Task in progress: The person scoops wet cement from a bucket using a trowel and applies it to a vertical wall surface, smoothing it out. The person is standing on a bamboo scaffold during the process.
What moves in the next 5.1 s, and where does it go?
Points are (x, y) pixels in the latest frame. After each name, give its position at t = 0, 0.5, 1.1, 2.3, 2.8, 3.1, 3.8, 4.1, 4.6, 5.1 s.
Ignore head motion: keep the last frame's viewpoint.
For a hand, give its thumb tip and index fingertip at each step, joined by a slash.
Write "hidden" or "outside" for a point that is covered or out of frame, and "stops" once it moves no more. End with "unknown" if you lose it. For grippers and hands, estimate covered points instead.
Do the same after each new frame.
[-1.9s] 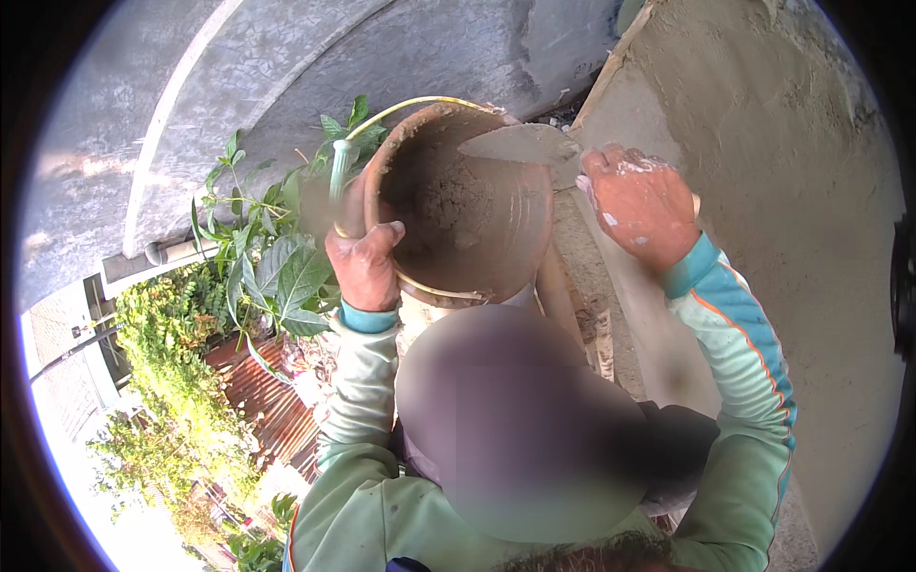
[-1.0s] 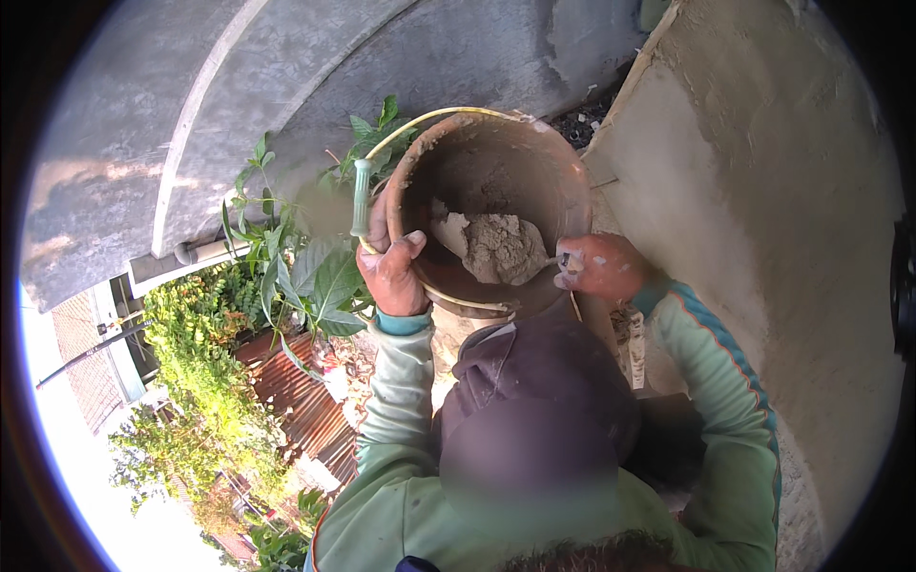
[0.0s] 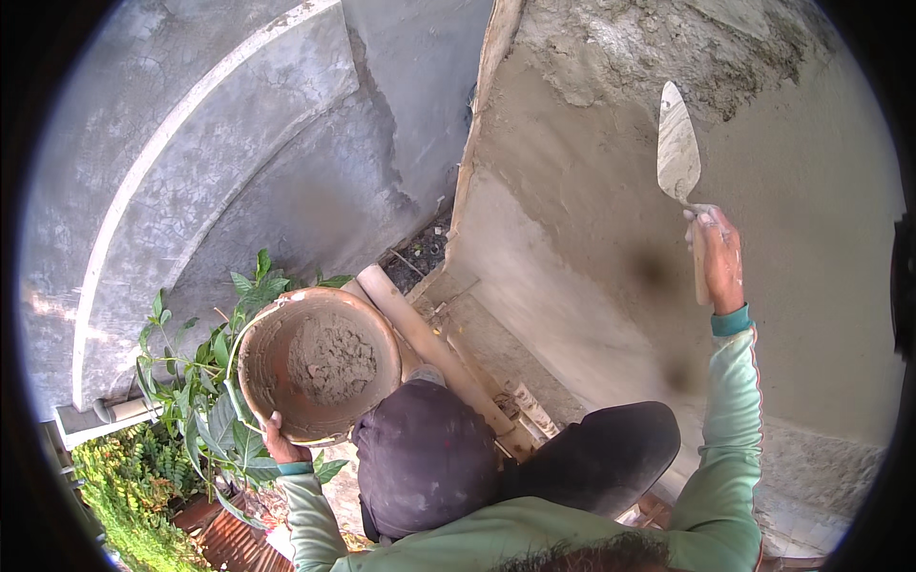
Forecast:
orange bucket with yellow wire handle: (318, 365) (319, 360) (325, 358) (367, 328) (304, 366) (315, 346) (302, 352) stops
metal trowel with wooden handle: (683, 177) (569, 121) (668, 163) (382, 360) (393, 325) (707, 170) (664, 157) (654, 213) (710, 197) (652, 164)
left hand: (276, 416)/(270, 397) (309, 427)/(318, 400) (324, 434)/(323, 405) (358, 397)/(319, 358) (311, 422)/(315, 400) (317, 417)/(320, 394) (307, 419)/(303, 398) stops
right hand: (695, 213)/(691, 214) (555, 156)/(568, 153) (660, 198)/(659, 193) (414, 367)/(419, 357) (474, 341)/(476, 314) (721, 204)/(708, 213) (670, 196)/(663, 204) (650, 250)/(655, 250) (702, 246)/(699, 244) (658, 206)/(647, 212)

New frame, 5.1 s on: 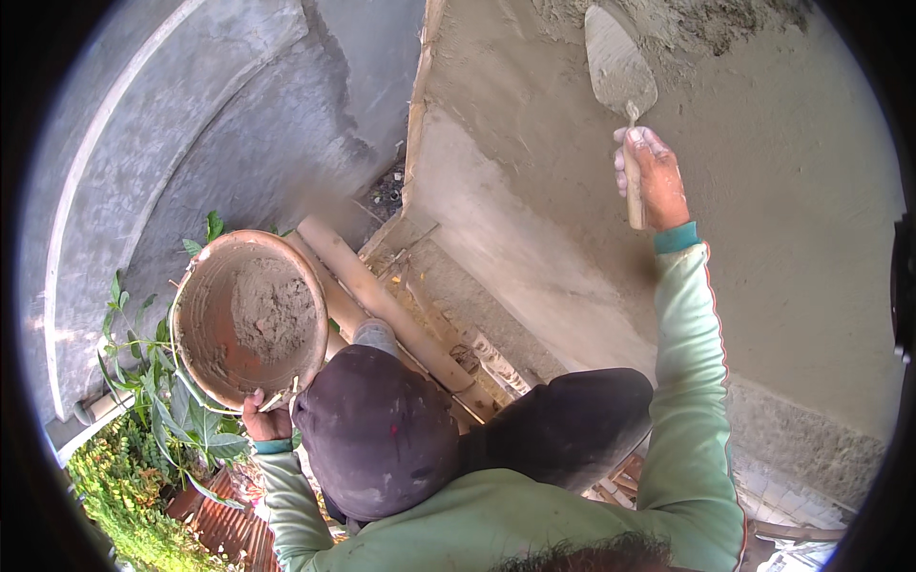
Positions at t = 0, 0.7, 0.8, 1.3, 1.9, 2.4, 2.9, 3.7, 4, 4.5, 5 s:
orange bucket with yellow wire handle: (250, 320) (251, 315) (246, 317) (251, 317) (249, 320) (256, 316) (256, 321) (252, 321) (286, 274) (321, 269) (356, 257)
metal trowel with wooden handle: (627, 94) (601, 85) (633, 93) (669, 188) (586, 142) (621, 139) (574, 135) (649, 169) (431, 201) (342, 282) (375, 196)
left hand: (257, 394)/(254, 371) (253, 387)/(256, 369) (252, 389)/(254, 372) (254, 389)/(249, 366) (255, 393)/(250, 370) (261, 393)/(256, 365) (258, 395)/(255, 369) (262, 400)/(255, 368) (277, 357)/(253, 318) (295, 349)/(284, 315) (299, 322)/(296, 283)
right hand: (633, 141)/(620, 148) (586, 119)/(589, 114) (618, 131)/(617, 124) (658, 227)/(648, 221) (588, 180)/(585, 187) (614, 179)/(615, 174) (577, 167)/(572, 177) (634, 207)/(633, 202) (478, 236)/(483, 215) (379, 282)/(380, 281) (386, 239)/(389, 235)

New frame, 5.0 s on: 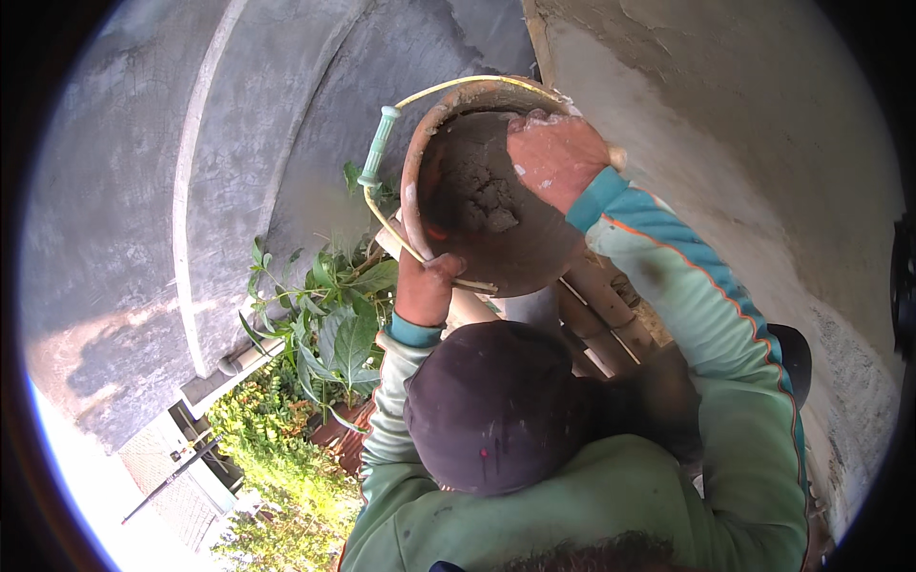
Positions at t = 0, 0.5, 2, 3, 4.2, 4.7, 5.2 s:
orange bucket with yellow wire handle: (494, 189) (457, 184) (448, 185) (403, 220) (404, 218) (402, 217) (517, 58)
metal trowel with wooden handle: (501, 120) (483, 202) (478, 210) hidden hidden hidden outside
left hand: (438, 264)/(432, 223) (433, 269)/(388, 209) (440, 273)/(426, 250) (404, 293)/(400, 284) (399, 292)/(399, 268) (412, 292)/(411, 267) (450, 194)/(434, 117)
right hand: (523, 166)/(526, 161) (518, 200)/(520, 195) (518, 217)/(524, 201) unknown

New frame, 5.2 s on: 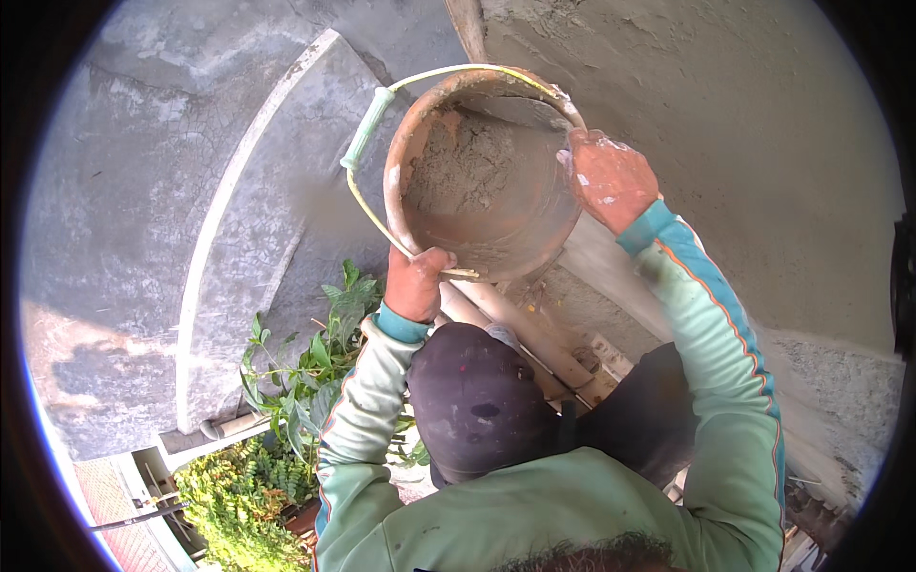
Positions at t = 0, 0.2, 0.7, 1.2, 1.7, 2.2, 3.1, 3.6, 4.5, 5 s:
orange bucket with yellow wire handle: (484, 174) (502, 149) (547, 182) (508, 199) (380, 297) (415, 222) (526, 133) (532, 135) (516, 114) (531, 121)
metal trowel with wooden handle: (541, 117) (518, 177) (553, 211) (532, 217) (453, 193) (615, 162) (557, 101) (547, 71) (523, 130) (567, 101)
left hand: (440, 259)/(433, 211) (455, 239)/(438, 178) (484, 240)/(469, 180) (472, 251)/(471, 235) (380, 353)/(378, 342) (404, 288)/(394, 264) (467, 205)/(460, 156) (485, 202)/(465, 141) (470, 207)/(446, 150) (482, 216)/(445, 124)
right hand: (571, 169)/(583, 161) (575, 193)/(573, 180) (575, 224)/(586, 228) (560, 249)/(571, 240) (510, 192)/(520, 200) (650, 200)/(656, 195) (570, 172)/(572, 170) (576, 140)/(572, 137) (577, 151)/(572, 135) (585, 136)/(596, 133)

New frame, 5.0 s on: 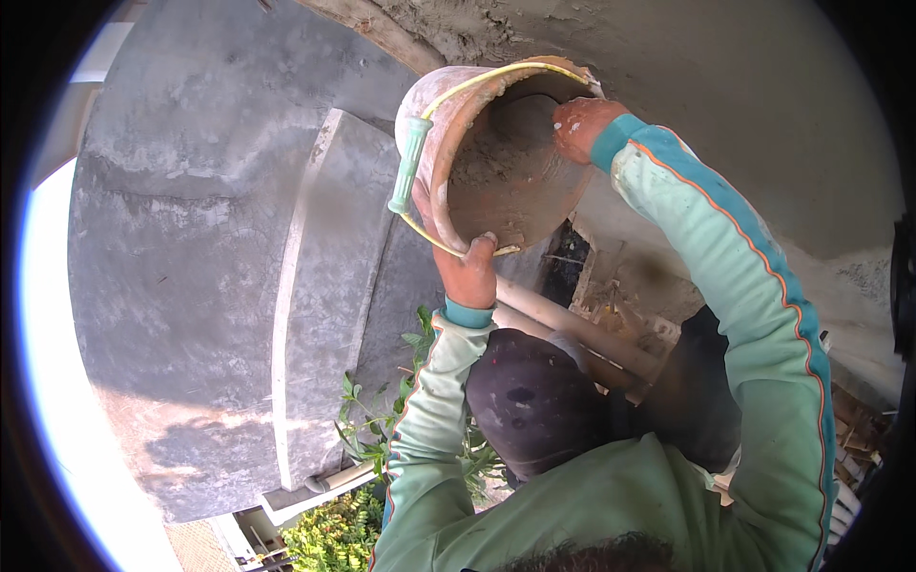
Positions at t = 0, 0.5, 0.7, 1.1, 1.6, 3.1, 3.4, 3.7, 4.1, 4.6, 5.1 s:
orange bucket with yellow wire handle: (498, 154) (520, 166) (496, 195) (438, 308) (422, 366) (428, 348) stops
metal trowel with wooden handle: (532, 117) (510, 198) (527, 205) (462, 269) (497, 10) (500, 25) (575, 64) (517, 58) (542, 69) (553, 51) outside
left hand: (486, 249)/(430, 184) (507, 230)/(472, 195) (491, 250)/(462, 229) (455, 353)/(449, 346) (442, 411)/(438, 403) (438, 394)/(436, 388) stops
right hand: (559, 143)/(571, 135) (535, 233)/(544, 224) (558, 228)/(570, 231) (513, 271)/(520, 251) (533, 41)/(540, 49) (537, 40)/(563, 28) (600, 88)/(620, 77) (546, 83)/(569, 93) (556, 86)/(578, 78) (584, 85)/(590, 77) (623, 43)/(622, 43)

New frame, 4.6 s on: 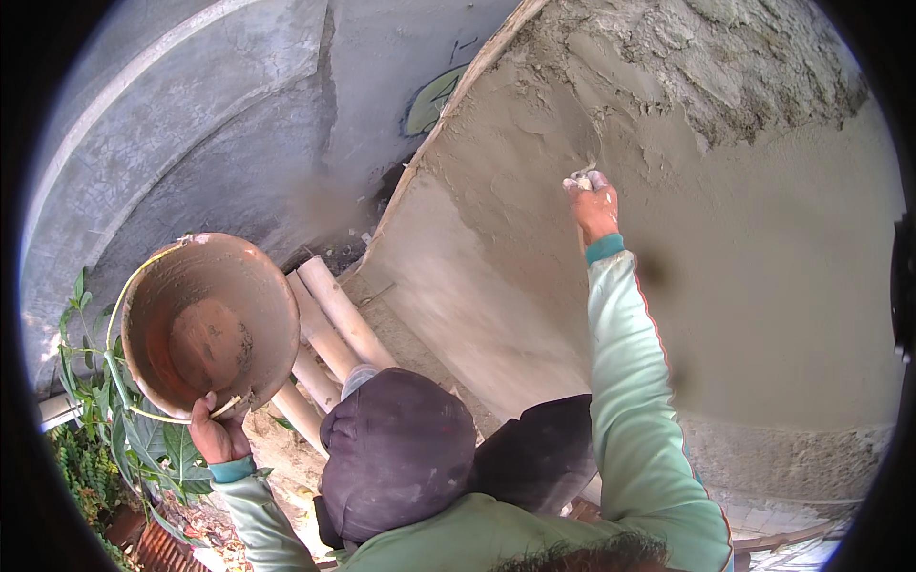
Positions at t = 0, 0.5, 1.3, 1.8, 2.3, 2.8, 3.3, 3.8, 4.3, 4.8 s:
orange bucket with yellow wire handle: (210, 326) (212, 315) (216, 313) (212, 313) (217, 314) (241, 300) (413, 276) (327, 265) (227, 325) (332, 235)
metal trowel with wooden handle: (580, 143) (672, 167) (562, 197) (703, 173) (684, 272) (499, 262) (402, 265) (392, 296) (649, 187) (547, 331)
left hand: (210, 395)/(212, 387) (210, 384)/(212, 375) (213, 384)/(212, 372) (205, 378)/(207, 376) (208, 377)/(210, 376) (236, 385)/(221, 358) (366, 357)/(337, 261) (293, 343)/(283, 318) (227, 407)/(207, 374) (261, 323)/(264, 291)
right hand: (572, 185)/(578, 183) (656, 209)/(650, 206) (557, 226)/(559, 231) (679, 205)/(673, 202) (672, 305)/(657, 302) (532, 315)/(533, 304) (417, 310)/(418, 305) (434, 348)/(444, 325) (643, 220)/(636, 221) (570, 369)/(574, 358)

